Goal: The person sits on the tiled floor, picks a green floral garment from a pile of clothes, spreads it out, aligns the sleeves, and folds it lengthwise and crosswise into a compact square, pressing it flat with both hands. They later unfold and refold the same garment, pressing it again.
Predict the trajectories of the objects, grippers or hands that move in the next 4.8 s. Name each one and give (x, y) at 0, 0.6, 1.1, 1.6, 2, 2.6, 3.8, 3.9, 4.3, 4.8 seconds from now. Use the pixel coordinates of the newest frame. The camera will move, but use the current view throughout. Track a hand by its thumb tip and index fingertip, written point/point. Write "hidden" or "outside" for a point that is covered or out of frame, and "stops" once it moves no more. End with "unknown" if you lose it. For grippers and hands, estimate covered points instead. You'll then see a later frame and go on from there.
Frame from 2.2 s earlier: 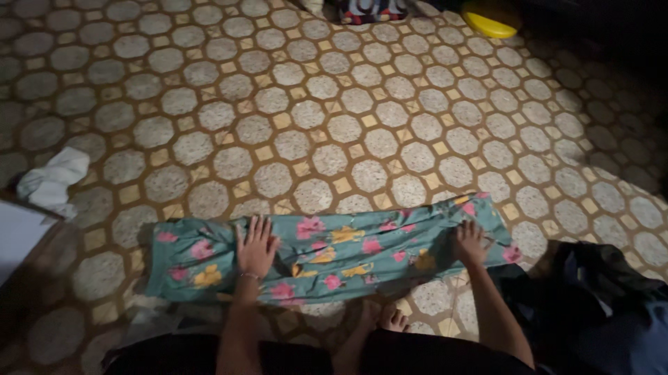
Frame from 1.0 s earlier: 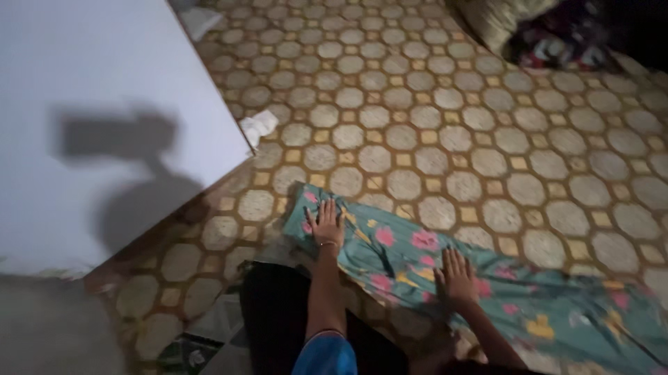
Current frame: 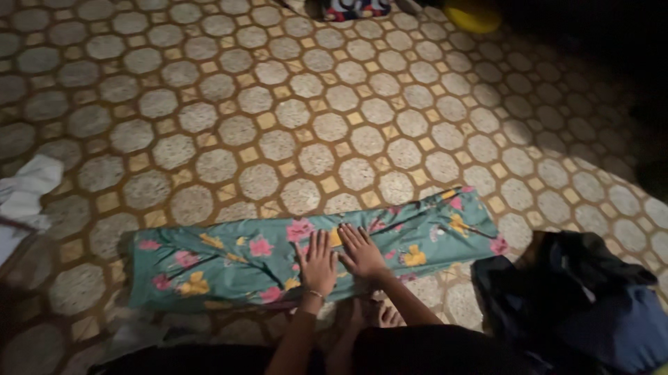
green floral garment: (324, 255) (324, 255) (324, 255) (324, 255) (324, 255) (323, 241) (391, 242) stops
left hand: (336, 253)/(327, 233) (330, 241)/(327, 219) (324, 243)/(316, 222) (226, 255)/(200, 253) (210, 244)/(183, 234) (158, 246)/(154, 248) (347, 261)/(339, 236) (330, 249)/(316, 226) (305, 230)/(280, 228) (306, 225)/(295, 233)
right hand: (343, 255)/(343, 229) (388, 232)/(399, 206) (420, 224)/(437, 202) (419, 218)/(433, 196) (414, 221)/(430, 199) (402, 216)/(424, 197) (407, 231)/(411, 222) (403, 230)/(406, 222) (384, 231)/(404, 223) (395, 233)/(416, 219)

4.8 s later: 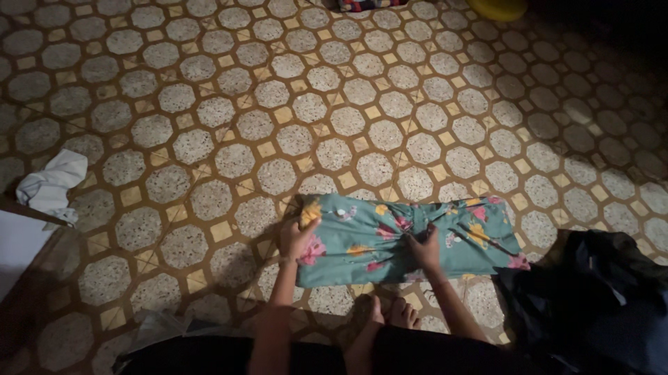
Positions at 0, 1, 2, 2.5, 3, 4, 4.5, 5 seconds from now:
green floral garment: (403, 240) (322, 252) (398, 257) (388, 253) (372, 254) (386, 243) stops
left hand: (321, 218)/(310, 225) (243, 237)/(236, 214) (347, 251)/(327, 253) (330, 232)/(335, 245) (331, 248)/(321, 264) (364, 234)/(344, 237) (367, 230)/(327, 211) (377, 245)/(375, 222)
right hand: (410, 230)/(433, 216) (338, 237)/(319, 229) (429, 247)/(425, 235) (414, 249)/(409, 241) (391, 256)/(389, 245) (426, 234)/(423, 226) (428, 226)/(437, 213) (380, 272)/(386, 254)

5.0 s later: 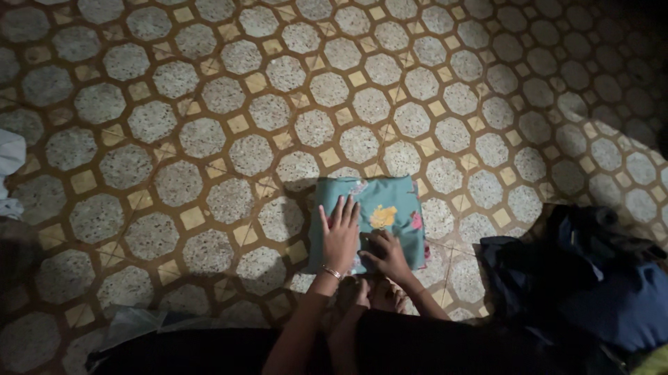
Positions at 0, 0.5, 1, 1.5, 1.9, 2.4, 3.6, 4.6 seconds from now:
green floral garment: (368, 224) (368, 223) (371, 223) (375, 224) (377, 220) (375, 217) (358, 219) (296, 222)
left hand: (359, 226)/(357, 203) (359, 225)/(357, 201) (360, 225)/(358, 201) (371, 225)/(372, 193) (373, 223)/(367, 191) (372, 220)/(352, 183) (348, 229)/(322, 205) (199, 239)/(220, 235)
right hand: (362, 254)/(368, 235) (365, 250)/(366, 244) (427, 220)/(432, 218) (368, 216)/(377, 188) (367, 216)/(378, 184) (371, 207)/(386, 178) (393, 218)/(406, 211) (317, 240)/(303, 212)

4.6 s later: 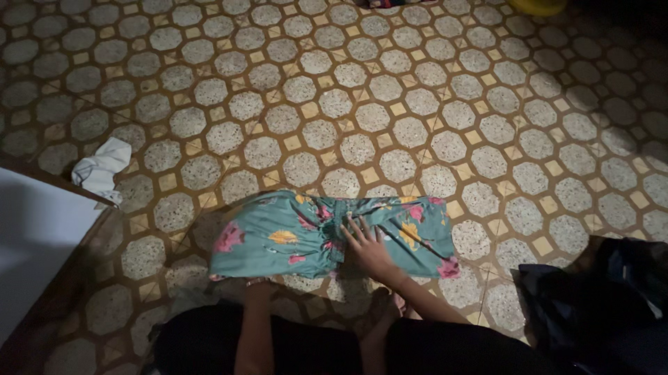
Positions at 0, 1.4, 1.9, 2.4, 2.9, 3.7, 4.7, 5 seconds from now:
green floral garment: (336, 236) (400, 243) (408, 242) (418, 235) (391, 234) (340, 227) (367, 226) (365, 228)
left hand: (249, 243)/(266, 243) (377, 244)/(366, 221) (386, 247)/(376, 222) (397, 227)/(388, 205) (371, 225)/(364, 204) (265, 243)/(289, 230) (356, 229)/(343, 208) (364, 226)/(352, 203)
right hand: (355, 257)/(344, 227) (381, 268)/(375, 244) (403, 270)/(401, 250) (464, 255)/(469, 245) (433, 228)/(427, 225) (288, 245)/(292, 221) (411, 214)/(414, 210) (392, 224)/(394, 198)

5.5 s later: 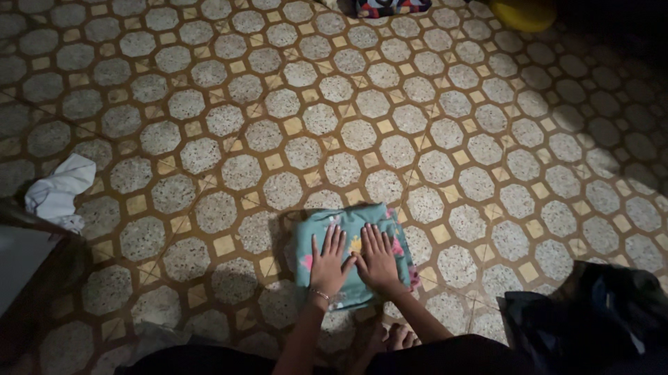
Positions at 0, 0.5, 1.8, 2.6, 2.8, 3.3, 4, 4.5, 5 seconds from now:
left hand: (356, 258)/(343, 231) (353, 259)/(342, 232) (320, 251)/(288, 243) (326, 246)/(296, 228) (324, 246)/(304, 225) (353, 264)/(348, 240) (323, 255)/(295, 236) (328, 251)/(332, 248) (319, 257)/(316, 252)
right hand: (355, 254)/(366, 228) (357, 255)/(368, 230) (391, 247)/(398, 249) (411, 243)/(413, 236) (383, 251)/(381, 233) (362, 263)/(367, 240) (370, 265)/(387, 241) (375, 264)/(397, 243) (361, 273)/(376, 250)

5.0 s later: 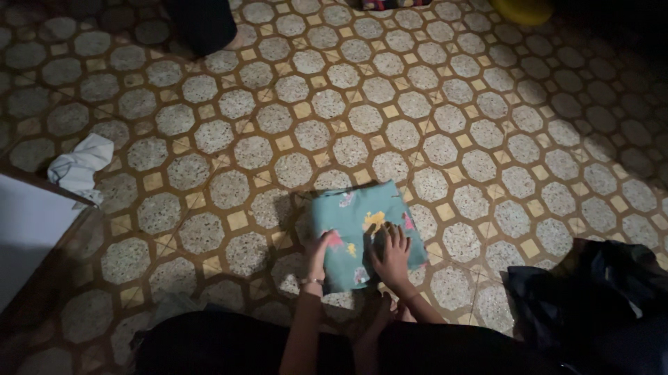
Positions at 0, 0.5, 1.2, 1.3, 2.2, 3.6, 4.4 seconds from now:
green floral garment: (365, 235) (332, 225) (328, 221) (327, 220) (299, 210) (225, 193) (322, 204)
left hand: (329, 233)/(325, 229) (309, 236)/(274, 224) (357, 257)/(362, 225) (357, 255)/(360, 223) (327, 256)/(337, 237) (232, 211)/(210, 207) (287, 226)/(285, 216)
right hand: (370, 247)/(384, 225) (365, 252)/(381, 229) (377, 259)/(379, 232) (376, 253)/(380, 231) (353, 270)/(365, 235) (359, 262)/(356, 236) (383, 226)/(405, 209)

